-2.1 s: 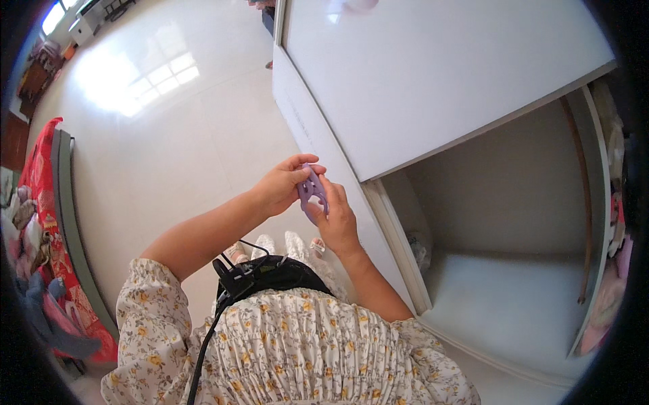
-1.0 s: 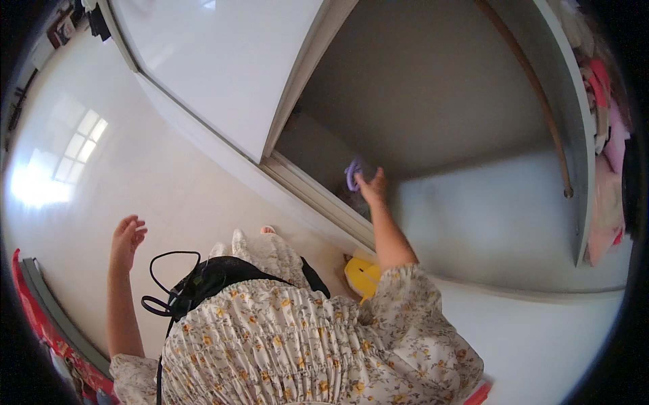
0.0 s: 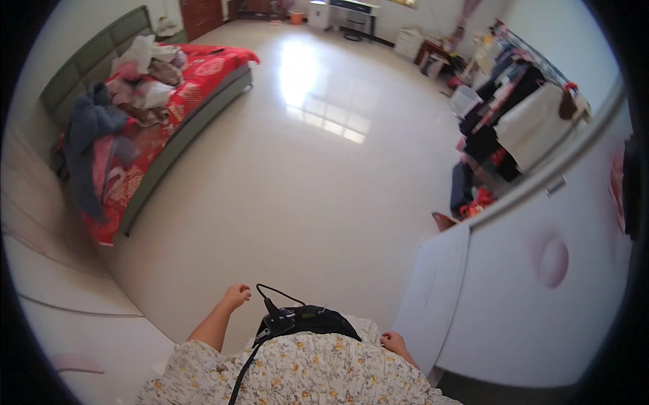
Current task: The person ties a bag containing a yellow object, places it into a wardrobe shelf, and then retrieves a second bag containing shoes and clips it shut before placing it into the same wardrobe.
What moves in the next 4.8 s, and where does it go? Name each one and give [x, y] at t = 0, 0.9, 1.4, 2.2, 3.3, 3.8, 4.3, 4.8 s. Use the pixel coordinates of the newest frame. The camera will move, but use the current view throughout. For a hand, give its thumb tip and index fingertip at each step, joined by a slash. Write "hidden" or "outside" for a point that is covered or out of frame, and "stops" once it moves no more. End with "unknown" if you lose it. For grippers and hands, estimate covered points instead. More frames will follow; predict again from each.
left hand: [248, 292]/[249, 289] [222, 261]/[223, 261] [220, 188]/[221, 189] [221, 141]/[222, 142] [207, 98]/[208, 99] [211, 85]/[212, 86] [203, 81]/[204, 82] [202, 88]/[203, 89]
right hand: [381, 338]/[383, 336] [319, 168]/[318, 169] [338, 151]/[339, 153] [307, 88]/[306, 90] [285, 72]/[283, 74] [280, 60]/[278, 62] [274, 55]/[272, 56] [262, 52]/[261, 55]

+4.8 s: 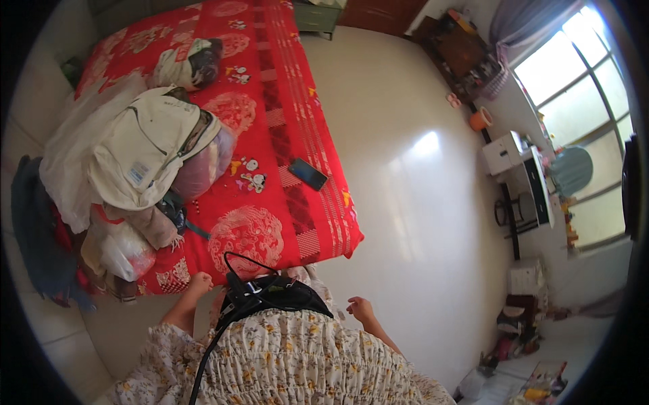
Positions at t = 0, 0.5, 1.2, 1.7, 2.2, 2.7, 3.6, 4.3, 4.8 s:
left hand: [209, 279]/[211, 280] [217, 291]/[218, 291] [232, 311]/[234, 312] [228, 304]/[226, 305] [220, 317]/[223, 319] [210, 331]/[214, 330] [252, 396]/[257, 394] [228, 370]/[234, 366] [225, 373]/[229, 370]
right hand: [352, 304]/[348, 301] [362, 248]/[359, 248] [367, 259]/[364, 258] [357, 252]/[354, 251] [345, 256]/[348, 256] [305, 209]/[308, 208] [265, 177]/[268, 177] [326, 203]/[330, 192] [314, 190]/[321, 170]

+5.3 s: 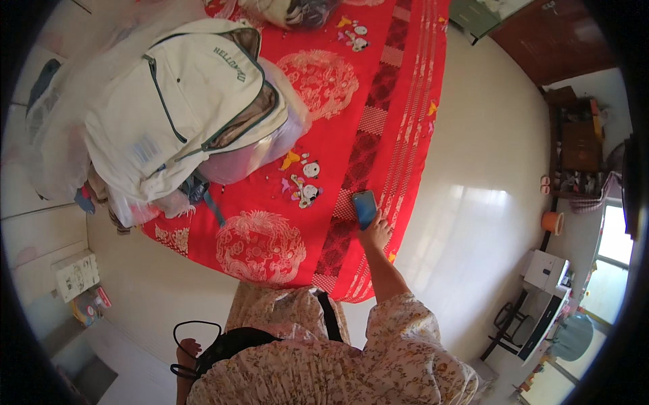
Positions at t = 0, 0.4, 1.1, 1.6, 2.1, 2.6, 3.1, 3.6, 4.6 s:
black smartphone: [365, 210] [322, 225] outside outside outside outside [546, 352] [565, 325] [594, 280]
left hand: [185, 341]/[191, 340] [179, 317]/[187, 319] [186, 254]/[191, 250] outside outside outside [536, 357]/[541, 343] [559, 332]/[562, 318] [588, 285]/[590, 279]
right hand: [360, 229]/[383, 210] [322, 245]/[338, 230] outside/[387, 394] outside outside outside [452, 371]/[457, 370] [418, 355]/[417, 352] [477, 338]/[474, 339]

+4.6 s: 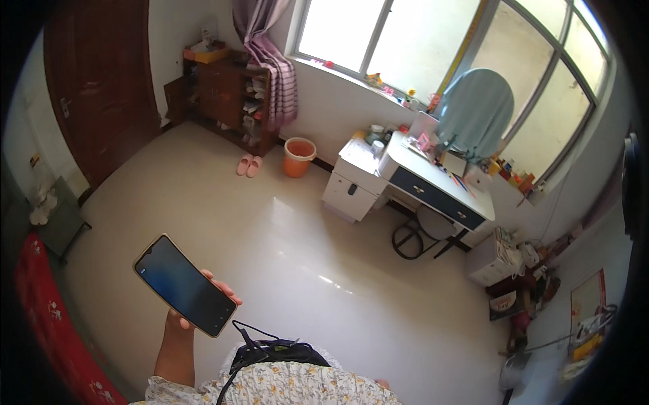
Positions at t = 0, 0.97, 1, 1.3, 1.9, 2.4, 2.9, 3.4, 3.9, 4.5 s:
black smartphone: [186, 286] [133, 231] [128, 230] [85, 227] [53, 195] [38, 186] [22, 187] [21, 165] [16, 169] [14, 174]
left hand: [189, 326]/[208, 272] [149, 261]/[148, 209] [143, 260]/[142, 209] [97, 249]/[97, 208] [62, 199]/[60, 186] [45, 189]/[42, 180] [25, 191]/[26, 178] [22, 166]/[24, 162] [16, 170]/[19, 166] [15, 173]/[16, 173]
right hand: [370, 381]/[371, 382] [312, 257]/[312, 258] [312, 256]/[312, 256] [286, 243]/[287, 242] [233, 214]/[236, 215] [156, 192]/[157, 194] [154, 196]/[156, 197] [133, 185]/[134, 187] [105, 179]/[107, 181] [91, 177]/[94, 179]

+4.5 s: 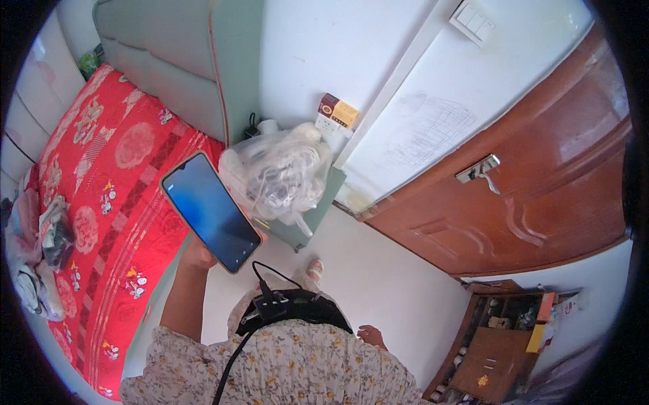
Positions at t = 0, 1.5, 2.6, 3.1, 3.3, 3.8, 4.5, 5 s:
black smartphone: [211, 213] [155, 173] [110, 325] [107, 310] [109, 306] [113, 311] [105, 304] [103, 282]
left hand: [207, 248]/[235, 194] [130, 190]/[164, 165] [114, 356]/[113, 312] [109, 348]/[111, 300] [108, 342]/[117, 299] [117, 341]/[120, 304] [111, 340]/[112, 293] [104, 316]/[106, 270]
right hand: [358, 333]/[359, 331] [295, 219]/[293, 206] [296, 202]/[294, 194] [300, 213]/[300, 205] [303, 216]/[300, 207] [292, 212]/[288, 198] [297, 221]/[298, 212] [279, 191]/[280, 172]

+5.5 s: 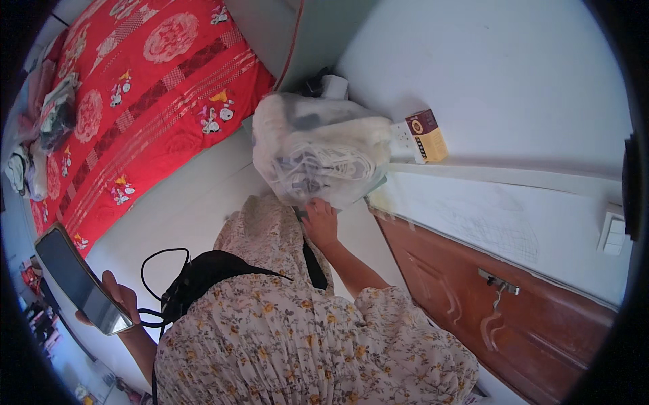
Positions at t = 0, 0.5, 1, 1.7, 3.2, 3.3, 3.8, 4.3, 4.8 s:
black smartphone: [81, 280] [83, 284] [89, 299] [86, 298] [102, 329] [106, 334] [127, 369] outside [169, 402]
clear plastic bag of shoes: [320, 151] [320, 149] [314, 148] [317, 148] [293, 120] [284, 110] [231, 16] [146, 59] [146, 106]
left hand: [84, 314]/[82, 261] [85, 320]/[86, 271] [90, 329]/[89, 287] [90, 328]/[89, 288] [114, 353]/[103, 321] [116, 354]/[107, 323] [143, 387]/[123, 357] outside/[166, 402] outside/[161, 395]
right hand: [304, 222]/[308, 203] [311, 217]/[315, 205] [311, 221]/[312, 214] [323, 201]/[324, 199] [279, 67]/[287, 72] [268, 39]/[274, 44] unknown

